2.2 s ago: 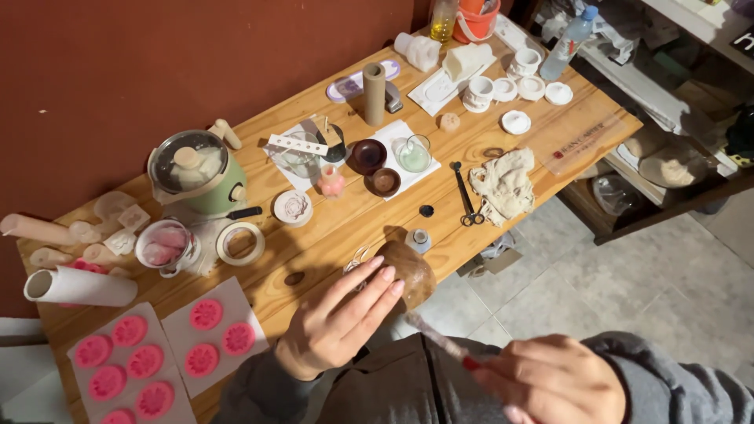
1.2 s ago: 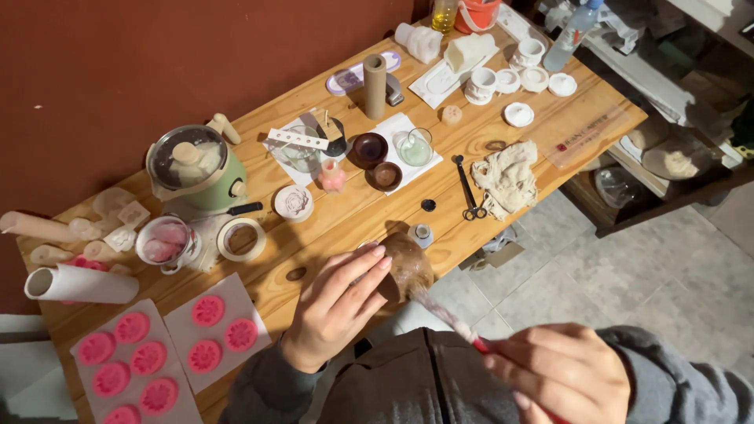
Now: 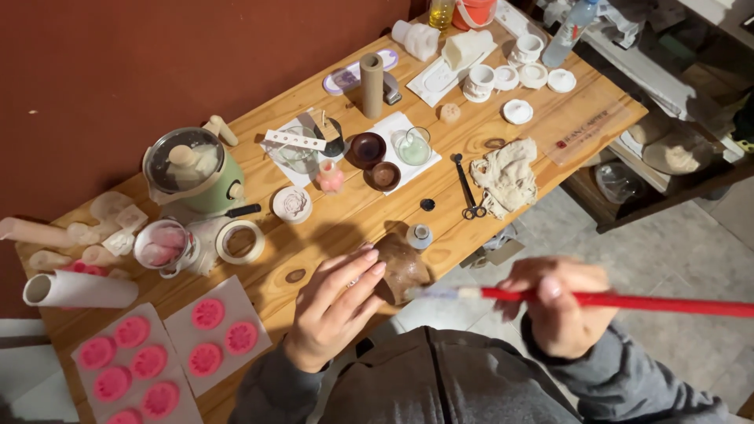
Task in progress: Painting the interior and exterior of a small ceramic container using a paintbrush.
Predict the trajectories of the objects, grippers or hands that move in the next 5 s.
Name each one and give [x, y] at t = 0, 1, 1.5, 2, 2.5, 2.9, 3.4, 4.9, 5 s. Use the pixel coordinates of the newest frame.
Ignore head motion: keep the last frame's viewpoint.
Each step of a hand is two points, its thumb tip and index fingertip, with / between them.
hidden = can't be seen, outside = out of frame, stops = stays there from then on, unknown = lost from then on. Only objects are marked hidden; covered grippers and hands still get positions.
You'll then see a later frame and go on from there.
small brown ceramic cup: [402, 269] [395, 267] [403, 274] [398, 278] [401, 273] [406, 267] [406, 267] [349, 290] [348, 289]
red-handled paintbrush: [583, 300] [592, 317] [570, 331] [556, 350] [557, 351] [554, 361] [539, 351] [538, 246] [533, 238]
left hand: [382, 287]/[382, 265] [384, 292]/[372, 258] [386, 285]/[391, 277] [382, 293]/[381, 274] [389, 298]/[377, 267] [397, 295]/[383, 255] [396, 295]/[389, 257] [339, 317]/[341, 290] [339, 317]/[342, 293]
right hand: [554, 283]/[520, 295] [568, 304]/[533, 309] [532, 314]/[508, 298] [541, 349]/[512, 334] [530, 332]/[504, 317] [541, 350]/[514, 333] [512, 336]/[489, 320] [513, 241]/[505, 230] [506, 235]/[503, 229]

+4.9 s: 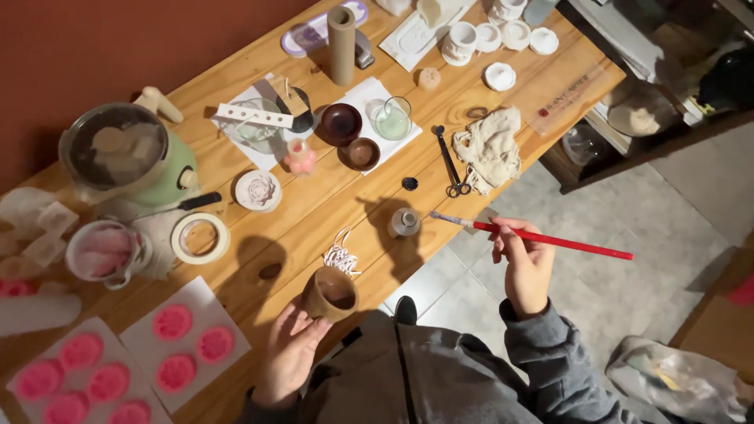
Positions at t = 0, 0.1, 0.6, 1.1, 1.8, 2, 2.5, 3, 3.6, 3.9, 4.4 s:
small brown ceramic cup: [330, 293] [328, 291] [337, 271] [333, 268] [332, 265] [337, 265] [339, 266] [333, 260] [318, 211] [328, 209] [336, 221]
red-handled paintbrush: [531, 236] [526, 228] [478, 198] [431, 200] [441, 197] [470, 189] [473, 195] [511, 184] [518, 231] [498, 322] [494, 318]
left hand: [322, 325]/[321, 293] [321, 323]/[322, 295] [330, 296]/[338, 275] [330, 296]/[332, 268] [327, 291]/[335, 267] [331, 291]/[339, 279] [335, 292]/[337, 270] [328, 288]/[327, 259] [295, 238]/[324, 222] [295, 229]/[322, 249] [310, 246]/[347, 243]
right hand: [505, 231]/[496, 220] [498, 225]/[494, 218] [454, 202]/[456, 203] [418, 206]/[418, 201] [444, 192]/[445, 197] [486, 174]/[478, 183] [487, 184]/[483, 191] [556, 174]/[539, 173] [547, 243]/[519, 225] [493, 317]/[471, 287] [491, 320]/[472, 294]

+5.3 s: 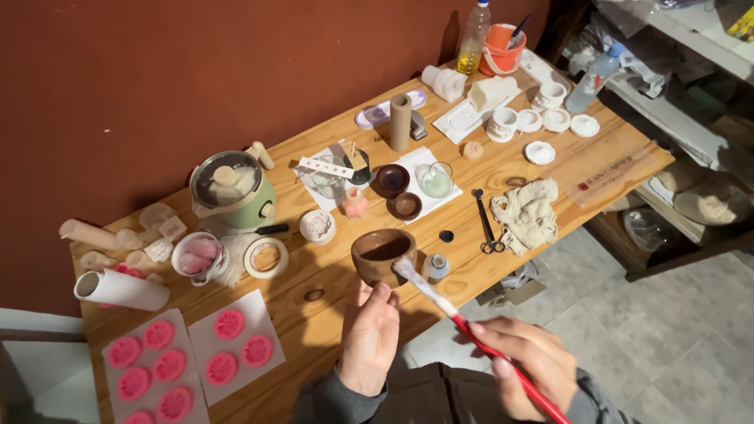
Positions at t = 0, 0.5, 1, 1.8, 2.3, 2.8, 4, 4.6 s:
small brown ceramic cup: [384, 257] [380, 260] [385, 271] [378, 269] [372, 266] [372, 264] [359, 284] [370, 280]
red-handled paintbrush: [489, 350] [479, 351] [519, 356] [529, 365] [506, 372] [491, 379] [499, 385] [529, 357]
left hand: [384, 290]/[377, 264] [391, 293]/[368, 262] [364, 305]/[382, 256] [351, 289]/[391, 261] [359, 300]/[373, 267] [360, 303]/[356, 293] [350, 314]/[396, 282] [353, 315]/[374, 261]
right hand: [488, 358]/[474, 332] [479, 358]/[463, 336] [524, 362]/[507, 342] [537, 365]/[507, 343] [514, 386]/[492, 361] [497, 391]/[476, 368] [494, 388]/[478, 367] [510, 346]/[495, 328]

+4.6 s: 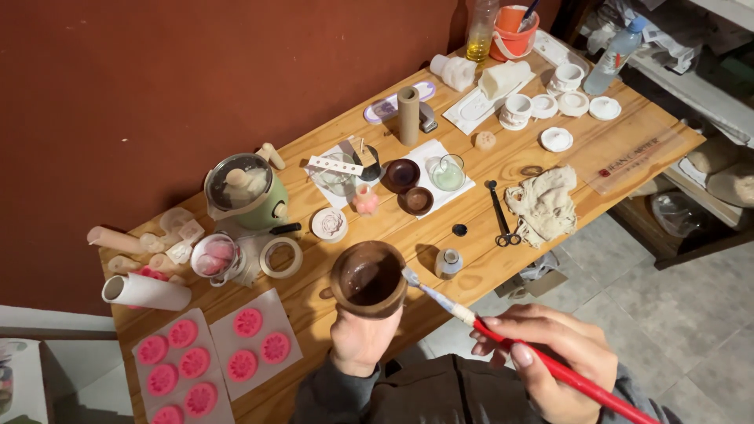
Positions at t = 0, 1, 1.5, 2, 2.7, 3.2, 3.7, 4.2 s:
small brown ceramic cup: [369, 279] [379, 301] [379, 293] [390, 290] [410, 335] [398, 331] [400, 295] [411, 309]
red-handled paintbrush: [530, 355] [564, 337] [569, 354] [575, 353] [598, 381] [605, 362] [606, 384] [609, 301]
left hand: [352, 314]/[374, 259] [389, 342]/[354, 269] [394, 324]/[349, 273] [374, 302]/[360, 287] [381, 357]/[393, 362] [366, 337]/[364, 338] [382, 307]/[376, 299] [419, 341]/[386, 285]
right hand: [510, 344]/[495, 326] [507, 314]/[485, 302] [522, 338]/[498, 325] [522, 341]/[501, 329] [537, 371]/[511, 366] [549, 356]/[520, 345] [545, 356]/[518, 358] [596, 309]/[591, 292]

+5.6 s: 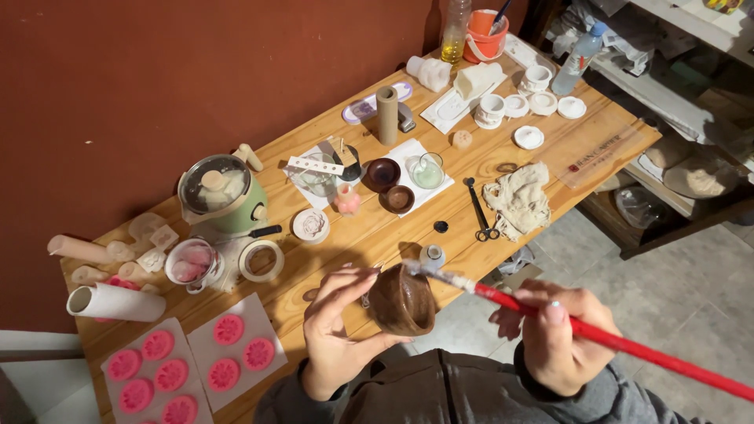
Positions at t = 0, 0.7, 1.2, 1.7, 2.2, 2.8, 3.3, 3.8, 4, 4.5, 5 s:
small brown ceramic cup: [402, 299] [400, 310] [405, 317] [397, 283] [389, 287] [392, 289] [402, 284] [422, 292] [418, 294] [420, 304] [410, 299]
red-handled paintbrush: [577, 327] [572, 360] [571, 323] [528, 338] [513, 353] [537, 362] [518, 368] [586, 326] [601, 310] [552, 360] [519, 406]
left hand: [411, 334]/[378, 277] [396, 355]/[384, 283] [394, 357]/[396, 290] [410, 316]/[368, 266] [404, 317]/[362, 271] [405, 313]/[366, 272] [406, 316]/[372, 272] [411, 315]/[394, 282] [405, 313]/[399, 294] [390, 337]/[383, 360] [389, 336]/[382, 352]
right hand: [551, 310]/[536, 315] [568, 356]/[547, 354] [571, 331]/[544, 328] [537, 354]/[524, 337] [527, 382]/[517, 361] [542, 384]/[530, 364] [531, 389]/[514, 370] [566, 316]/[551, 323] [595, 304]/[574, 313] [552, 364]/[531, 355] [507, 402]/[521, 405]

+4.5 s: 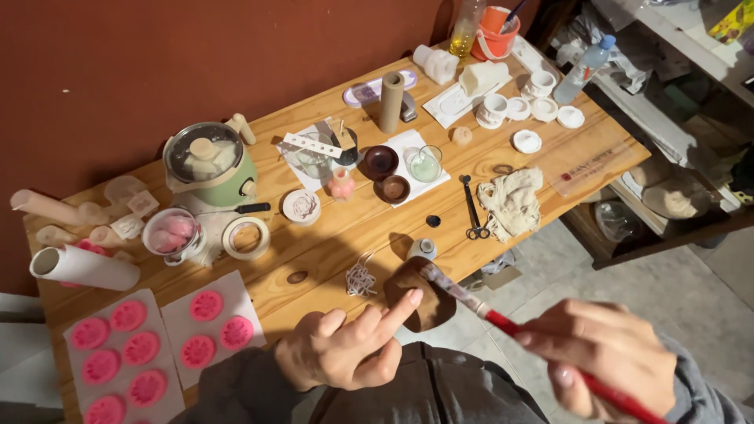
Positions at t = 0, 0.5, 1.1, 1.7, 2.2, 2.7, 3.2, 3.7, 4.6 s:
small brown ceramic cup: [422, 293] [412, 287] [414, 286] [416, 288] [433, 344] [442, 351] [439, 349] [437, 342] [363, 291]
red-handled paintbrush: [554, 357] [513, 400] [512, 402] [517, 387] [614, 264] [607, 349] [611, 350] [631, 343] [571, 245]
left hand: [388, 324]/[380, 346] [388, 323]/[379, 338] [387, 320]/[379, 335] [390, 320]/[381, 337] [383, 344]/[426, 358] [357, 383]/[375, 388] [397, 344]/[419, 353] [402, 332]/[423, 358] [341, 306]/[330, 305]
right hand: [554, 361]/[532, 351] [502, 395]/[515, 399] [496, 396]/[521, 403] [531, 401]/[530, 399] [571, 269]/[554, 294] [610, 345]/[593, 358] [615, 346]/[596, 360] [676, 335]/[639, 348] [558, 241]/[549, 240]

